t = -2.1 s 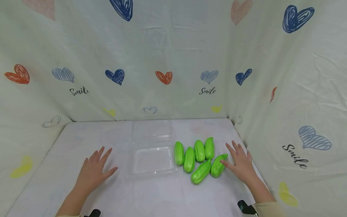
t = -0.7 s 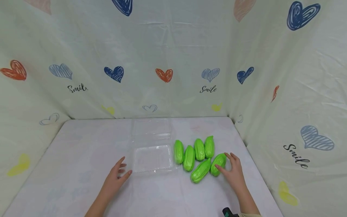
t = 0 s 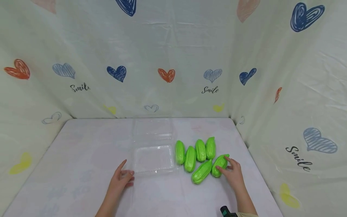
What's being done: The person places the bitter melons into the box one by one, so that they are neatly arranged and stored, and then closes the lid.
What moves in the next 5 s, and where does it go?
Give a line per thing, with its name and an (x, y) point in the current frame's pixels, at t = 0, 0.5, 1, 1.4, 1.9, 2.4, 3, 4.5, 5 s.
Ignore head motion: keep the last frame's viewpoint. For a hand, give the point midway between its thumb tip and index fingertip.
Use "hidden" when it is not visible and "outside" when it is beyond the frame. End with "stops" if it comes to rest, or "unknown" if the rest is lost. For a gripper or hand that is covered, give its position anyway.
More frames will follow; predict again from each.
green bitter melon: (220, 166) (220, 165) (221, 165) (221, 160) (207, 156) (190, 155) (168, 156) (144, 157) (141, 158)
right hand: (221, 164) (218, 163) (220, 163) (219, 159) (206, 155) (188, 154) (165, 155) (139, 156) (136, 155)

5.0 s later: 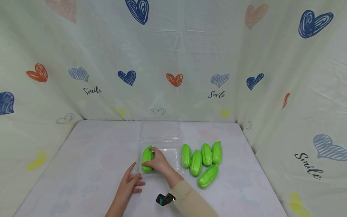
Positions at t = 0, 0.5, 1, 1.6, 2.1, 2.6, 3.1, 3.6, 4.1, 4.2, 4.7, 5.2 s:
right hand: (143, 157) (141, 159) (141, 160) (145, 160) (149, 159) (159, 158) (172, 159) (184, 162) (193, 166) (196, 167) (207, 169) (211, 172)

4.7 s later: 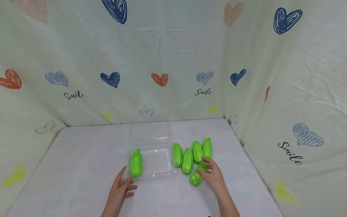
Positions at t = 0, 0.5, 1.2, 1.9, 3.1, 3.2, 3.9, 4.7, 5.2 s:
green bitter melon: (199, 174) (199, 174) (198, 174) (198, 172) (199, 173) (199, 173) (188, 163) (169, 157) (158, 158)
right hand: (198, 166) (202, 169) (200, 171) (199, 171) (200, 173) (200, 173) (190, 162) (171, 157) (160, 157)

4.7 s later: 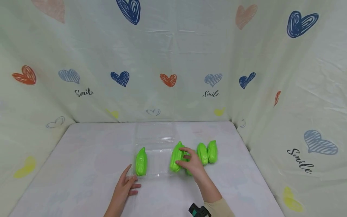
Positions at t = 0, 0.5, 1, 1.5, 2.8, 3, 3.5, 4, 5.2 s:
green bitter melon: (177, 157) (166, 158) (158, 159) (154, 159) stops
right hand: (176, 158) (165, 157) (155, 158) (150, 159) (148, 161) (148, 161) (147, 161) (149, 161) (150, 160)

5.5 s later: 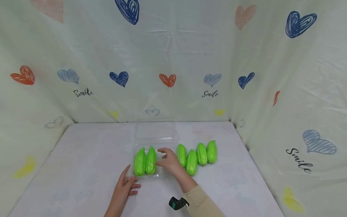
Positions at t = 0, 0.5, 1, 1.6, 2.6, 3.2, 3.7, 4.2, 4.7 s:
right hand: (154, 158) (163, 156) (177, 155) (188, 157) (192, 166) (190, 169) stops

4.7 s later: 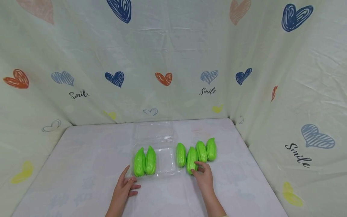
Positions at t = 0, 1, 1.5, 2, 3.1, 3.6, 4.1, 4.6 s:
green bitter melon: (192, 160) (183, 151) (173, 152) (166, 154) (161, 157) (161, 158) stops
right hand: (192, 169) (184, 159) (173, 160) (167, 162) (161, 162) (160, 162) (160, 165) (161, 166)

